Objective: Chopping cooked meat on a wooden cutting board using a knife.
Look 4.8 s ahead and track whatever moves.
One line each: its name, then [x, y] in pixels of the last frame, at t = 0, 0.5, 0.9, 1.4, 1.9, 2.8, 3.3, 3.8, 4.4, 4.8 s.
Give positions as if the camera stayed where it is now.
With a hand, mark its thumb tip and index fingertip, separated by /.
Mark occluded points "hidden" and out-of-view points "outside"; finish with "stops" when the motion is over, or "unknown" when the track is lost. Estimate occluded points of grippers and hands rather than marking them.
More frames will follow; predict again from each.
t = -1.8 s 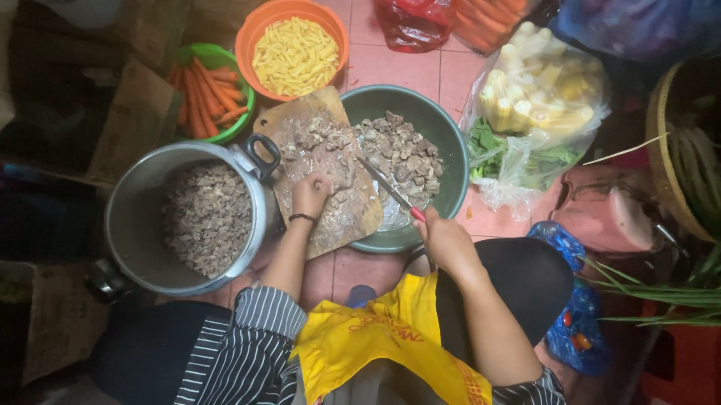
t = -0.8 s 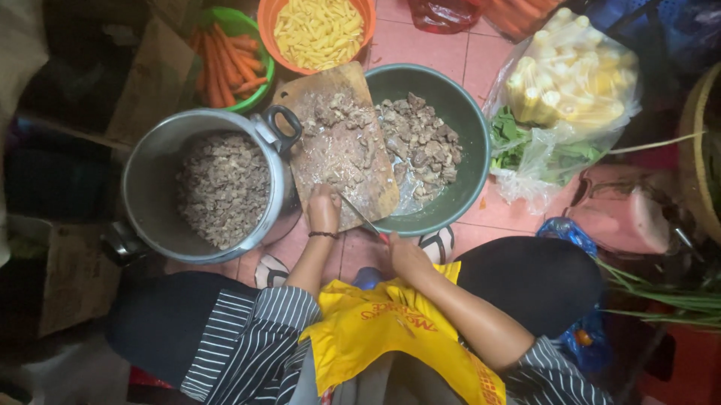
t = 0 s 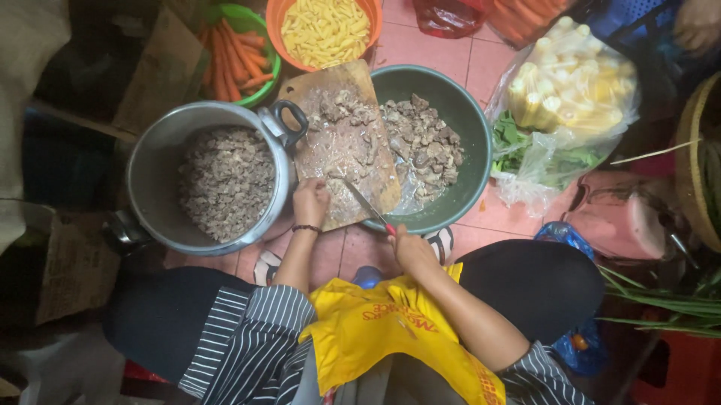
red-handled knife: [373, 211] [373, 209] [376, 209] [396, 204] [418, 200] [424, 198] [425, 199] [423, 199] [422, 196] [416, 193]
left hand: [321, 189]/[322, 182] [334, 191]/[331, 179] [339, 89]/[337, 80] [372, 151]/[373, 132] [357, 156]/[356, 153] [361, 181]/[366, 170] [354, 168]/[356, 163] [369, 165]/[369, 162] [361, 100]/[361, 93] [334, 163]/[340, 155]
right hand: [391, 236]/[402, 235] [394, 238]/[404, 235] [397, 235]/[407, 234] [417, 234]/[426, 233] [437, 226]/[448, 228] [442, 223]/[453, 226] [442, 224]/[452, 226] [441, 224]/[452, 226] [440, 220]/[451, 222] [432, 219]/[443, 220]

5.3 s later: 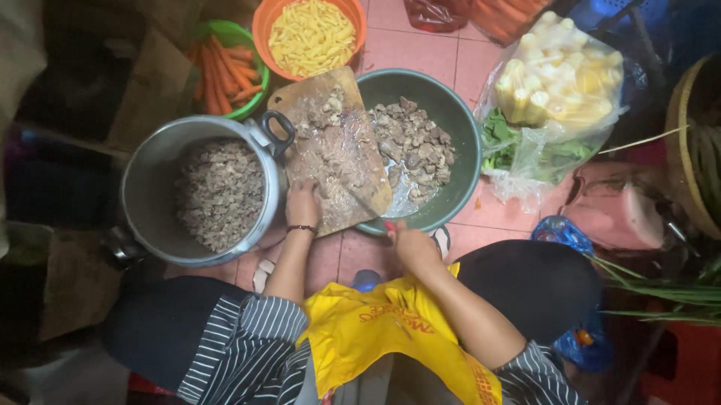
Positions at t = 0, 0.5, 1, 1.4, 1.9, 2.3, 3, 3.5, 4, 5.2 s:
red-handled knife: [373, 213] [362, 216] [353, 211] [362, 215] [357, 213] [355, 209] [353, 212] [360, 210] [355, 219] [351, 223]
left hand: [315, 192]/[315, 181] [332, 197]/[329, 191] [329, 192]/[328, 191] [331, 193]/[326, 191] [322, 198]/[319, 192] [331, 188]/[328, 187] [324, 194]/[322, 192] [309, 199]/[309, 190] [324, 198]/[322, 194] [334, 165]/[336, 161]
right hand: [391, 233]/[399, 230] [384, 242]/[392, 241] [373, 238]/[376, 230] [380, 241]/[390, 239] [376, 239]/[384, 237] [373, 230]/[377, 228] [367, 231]/[374, 229] [376, 234]/[387, 232] [372, 242]/[382, 239] [371, 247]/[381, 244]

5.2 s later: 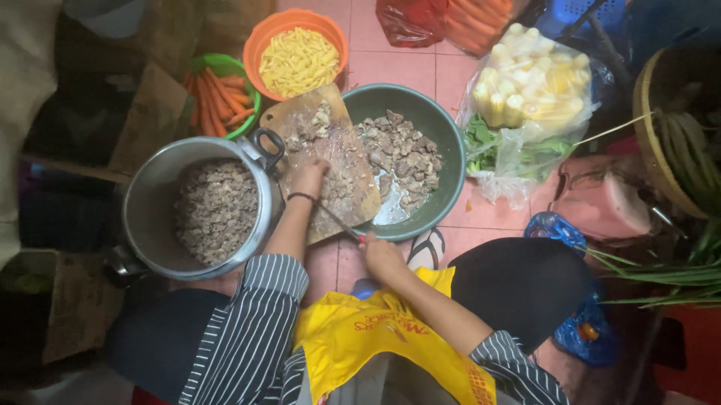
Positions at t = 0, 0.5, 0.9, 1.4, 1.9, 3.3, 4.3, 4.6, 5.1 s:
red-handled knife: [341, 223] [353, 214] [349, 218] [346, 216] [343, 212] [339, 215] [345, 212] [342, 210] [430, 163]
left hand: [323, 169]/[325, 166] [317, 192]/[320, 185] [323, 197]/[319, 187] [311, 191]/[306, 186] [317, 197]/[313, 189] [304, 196]/[304, 189] [322, 199]/[315, 190] [319, 196]/[314, 190] [354, 193]/[353, 171]
right hand: [362, 245]/[372, 243] [367, 234]/[377, 233] [364, 240]/[371, 236] [366, 237]/[371, 234] [358, 230]/[365, 230] [354, 238]/[364, 234] [357, 235]/[366, 232] [353, 232]/[362, 229] [442, 195]/[450, 188]

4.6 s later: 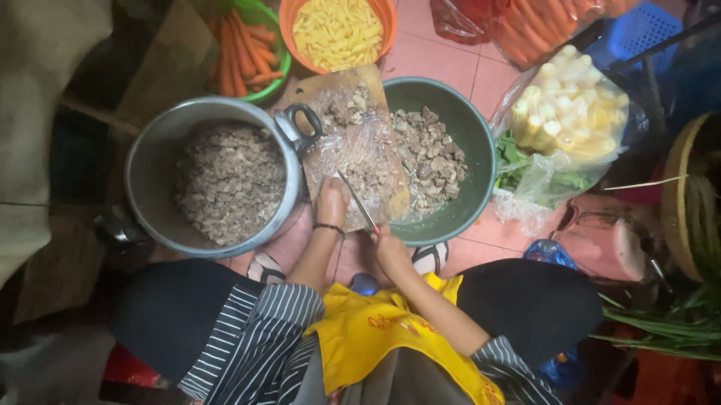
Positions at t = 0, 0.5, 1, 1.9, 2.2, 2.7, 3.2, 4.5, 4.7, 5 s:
red-handled knife: [363, 208] [471, 182] [501, 162] [480, 177] [431, 190] [420, 190] [426, 187] [391, 186] stops
handful of chopped meat: [367, 179] [367, 177] [373, 173] [344, 184] [350, 188] [251, 169] hidden hidden hidden hidden
left hand: [343, 191]/[340, 184] [383, 196]/[386, 172] [380, 182]/[382, 176] [351, 200]/[349, 184] [358, 203]/[361, 192] [277, 168]/[263, 152] [353, 140]/[348, 123] [361, 179]/[367, 167] [366, 178]/[373, 168] [360, 183]/[369, 170]
right hand: [373, 234]/[382, 233] [481, 218]/[488, 212] [507, 200]/[515, 201] [489, 213]/[500, 213] [443, 219]/[452, 213] [416, 223]/[421, 221] [411, 212]/[415, 211] outside outside outside

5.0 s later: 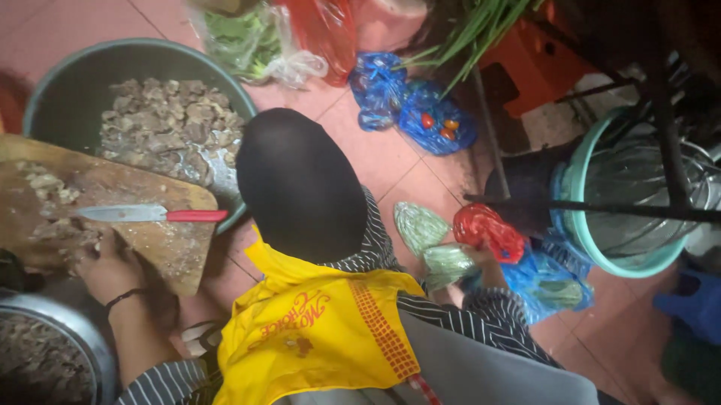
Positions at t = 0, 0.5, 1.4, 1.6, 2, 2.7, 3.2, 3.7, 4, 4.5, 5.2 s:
red-handled knife: [155, 214] [155, 214] [155, 214] [155, 214] [155, 214] [155, 214] [155, 214] [141, 209] [142, 201] [163, 230] [170, 230]
red plastic bag: [489, 233] [489, 222] [422, 192] [404, 176] [392, 188] [291, 52] outside hidden hidden hidden hidden
chunk of cooked meat: hidden hidden hidden hidden hidden hidden hidden [82, 261] [103, 257] [96, 254] [93, 259]
left hand: [126, 251]/[113, 234] [121, 258]/[108, 244] [126, 255]/[115, 236] [130, 256]/[119, 241] [131, 258]/[116, 247] [124, 262]/[113, 256] [102, 283]/[102, 270] [105, 251]/[109, 255] [112, 258]/[98, 253] [114, 254]/[102, 251] [107, 259]/[95, 260]
right hand: [460, 246]/[467, 241] [457, 227]/[463, 223] [356, 168]/[357, 151] [363, 175]/[380, 141] [397, 204]/[397, 189] outside outside [140, 229]/[129, 197] [160, 229]/[147, 217] [190, 254]/[191, 246] [193, 257]/[195, 246]

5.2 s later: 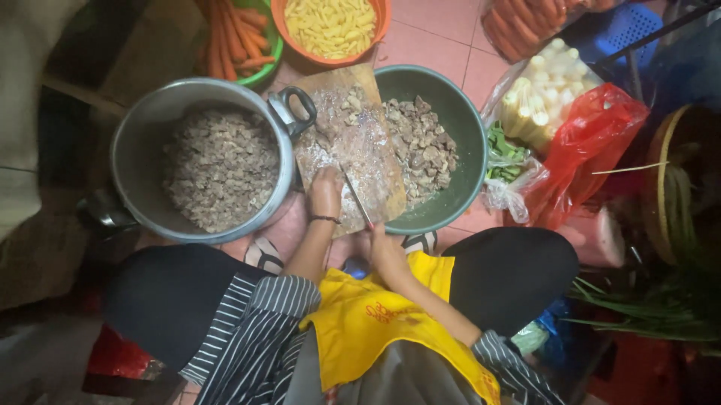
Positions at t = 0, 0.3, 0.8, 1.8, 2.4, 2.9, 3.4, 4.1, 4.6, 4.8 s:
red-handled knife: [358, 201] [358, 208] [355, 202] [374, 211] [383, 197] [371, 201] [360, 222] [358, 195] [387, 202] [385, 201]
left hand: [340, 181]/[335, 174] [335, 178]/[335, 179] [332, 184]/[335, 176] [335, 171]/[334, 157] [336, 144]/[337, 149] [326, 156]/[331, 146] [325, 158]/[326, 153] [341, 171]/[341, 168] [361, 183]/[363, 177] [347, 171]/[349, 170]
right hand: [370, 234]/[375, 229] [375, 242]/[382, 238] [367, 236]/[375, 229] [376, 247]/[383, 235] [386, 223]/[393, 222] [378, 234]/[385, 229] [373, 275]/[378, 252] [374, 219]/[376, 216] [395, 234]/[403, 234] [394, 233]/[403, 231]

